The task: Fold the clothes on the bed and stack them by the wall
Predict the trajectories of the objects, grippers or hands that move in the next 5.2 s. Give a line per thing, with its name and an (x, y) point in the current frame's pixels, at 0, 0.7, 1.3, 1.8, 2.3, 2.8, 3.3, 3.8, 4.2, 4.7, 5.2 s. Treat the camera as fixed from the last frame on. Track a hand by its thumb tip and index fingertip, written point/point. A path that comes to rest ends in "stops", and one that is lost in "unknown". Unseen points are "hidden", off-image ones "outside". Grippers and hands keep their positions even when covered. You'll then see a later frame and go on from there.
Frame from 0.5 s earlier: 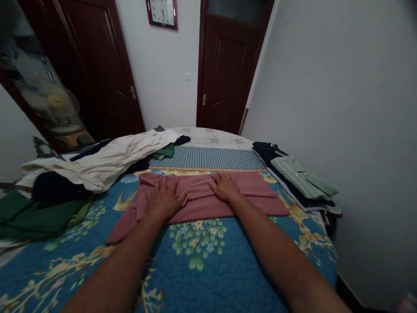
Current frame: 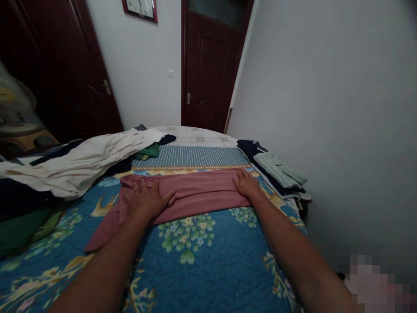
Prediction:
pink shirt: (186, 195) (189, 194) (189, 194) (188, 194) (185, 194) (177, 197) (174, 197) (175, 197) (170, 197) (168, 195) (167, 196)
left hand: (173, 190)/(156, 180) (174, 190)/(157, 179) (173, 189)/(157, 180) (173, 189)/(157, 180) (174, 190)/(157, 180) (173, 190)/(157, 180) (173, 190)/(157, 181) (175, 191)/(178, 180) (196, 210)/(200, 203) (196, 211)/(204, 198) (195, 212)/(201, 194)
right hand: (234, 177)/(237, 173) (250, 179)/(252, 184) (250, 181)/(253, 184) (249, 179)/(249, 182) (238, 175)/(235, 173) (208, 184)/(204, 180) (196, 186)/(193, 183) (199, 193)/(197, 194) (208, 194)/(208, 183) (207, 188)/(210, 179) (206, 175)/(211, 172)

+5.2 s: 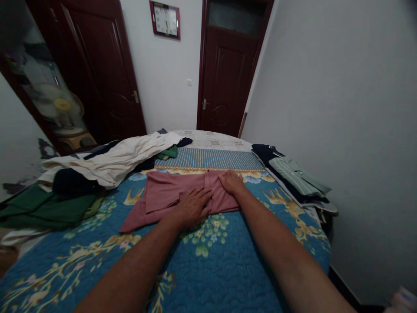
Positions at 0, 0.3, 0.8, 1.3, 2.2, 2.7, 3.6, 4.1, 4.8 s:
pink shirt: (184, 192) (184, 193) (183, 192) (185, 191) (190, 196) (194, 195) (178, 198) (172, 196) (173, 196)
left hand: (209, 209)/(215, 193) (209, 209)/(215, 193) (207, 184)/(207, 182) unknown
right hand: (220, 175)/(225, 174) (220, 182)/(226, 174) (222, 202)/(224, 188) (222, 202)/(222, 188) (235, 188)/(236, 187) (227, 180)/(228, 180) (202, 183)/(198, 183) (194, 196)/(192, 185) (189, 203)/(188, 190)

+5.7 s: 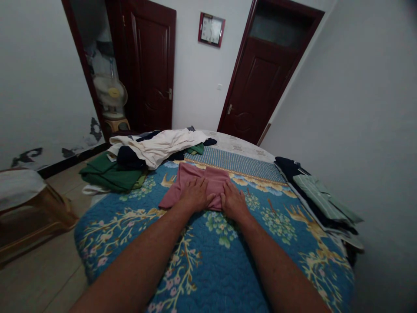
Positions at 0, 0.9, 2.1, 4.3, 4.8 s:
pink shirt: (200, 187) (200, 188) (203, 187) (218, 192) (223, 192)
left hand: (215, 195)/(208, 181) (217, 208)/(207, 181) (214, 175)/(209, 170) (180, 178)/(182, 179) (184, 180)/(186, 181)
right hand: (222, 194)/(222, 184) (215, 174)/(219, 174) (217, 207)/(221, 191) (239, 186)/(241, 189) (238, 177)/(241, 180)

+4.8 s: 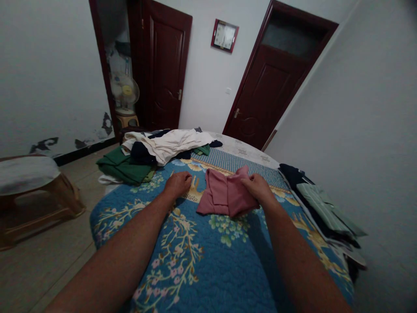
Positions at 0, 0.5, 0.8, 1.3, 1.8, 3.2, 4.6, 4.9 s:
pink shirt: (227, 193) (216, 192) (215, 189) (216, 189) (216, 191) (216, 193) (214, 192) (212, 193)
left hand: (190, 178)/(192, 180) (195, 180)/(196, 180) (208, 188)/(205, 188) (205, 196)/(207, 184) (216, 182)/(220, 179) (218, 203)/(210, 182) (223, 188)/(226, 184) (218, 173)/(218, 171)
right hand: (242, 180)/(246, 183) (228, 186)/(224, 182) (213, 198)/(216, 185) (209, 200)/(213, 186) (207, 200)/(213, 183) (217, 178)/(221, 177) (215, 202)/(222, 189) (214, 203)/(221, 189)

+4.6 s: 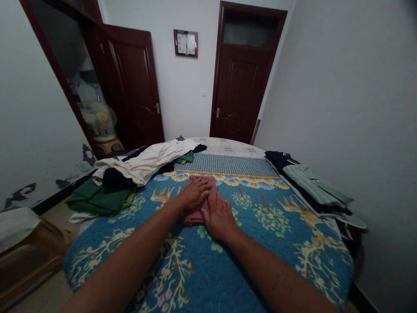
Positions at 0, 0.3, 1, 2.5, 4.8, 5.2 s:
pink shirt: (200, 199) (200, 201) (201, 200) (218, 211) (213, 198) (209, 200)
left hand: (208, 193)/(212, 188) (202, 179)/(203, 176) (188, 200)/(196, 190) (206, 192)/(211, 197) (193, 182)/(190, 186) (192, 182)/(190, 184)
right hand: (202, 210)/(208, 194) (201, 211)/(207, 194) (221, 206)/(212, 189) (218, 193)/(216, 196) (231, 192)/(231, 188) (228, 191)/(226, 191)

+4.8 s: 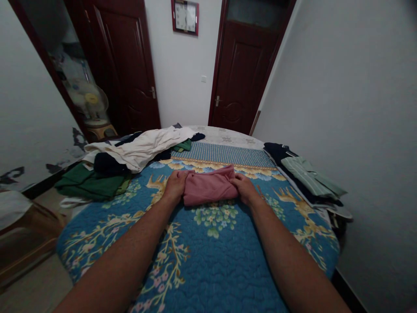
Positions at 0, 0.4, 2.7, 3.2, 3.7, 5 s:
pink shirt: (210, 187) (207, 188) hidden (287, 150) stops

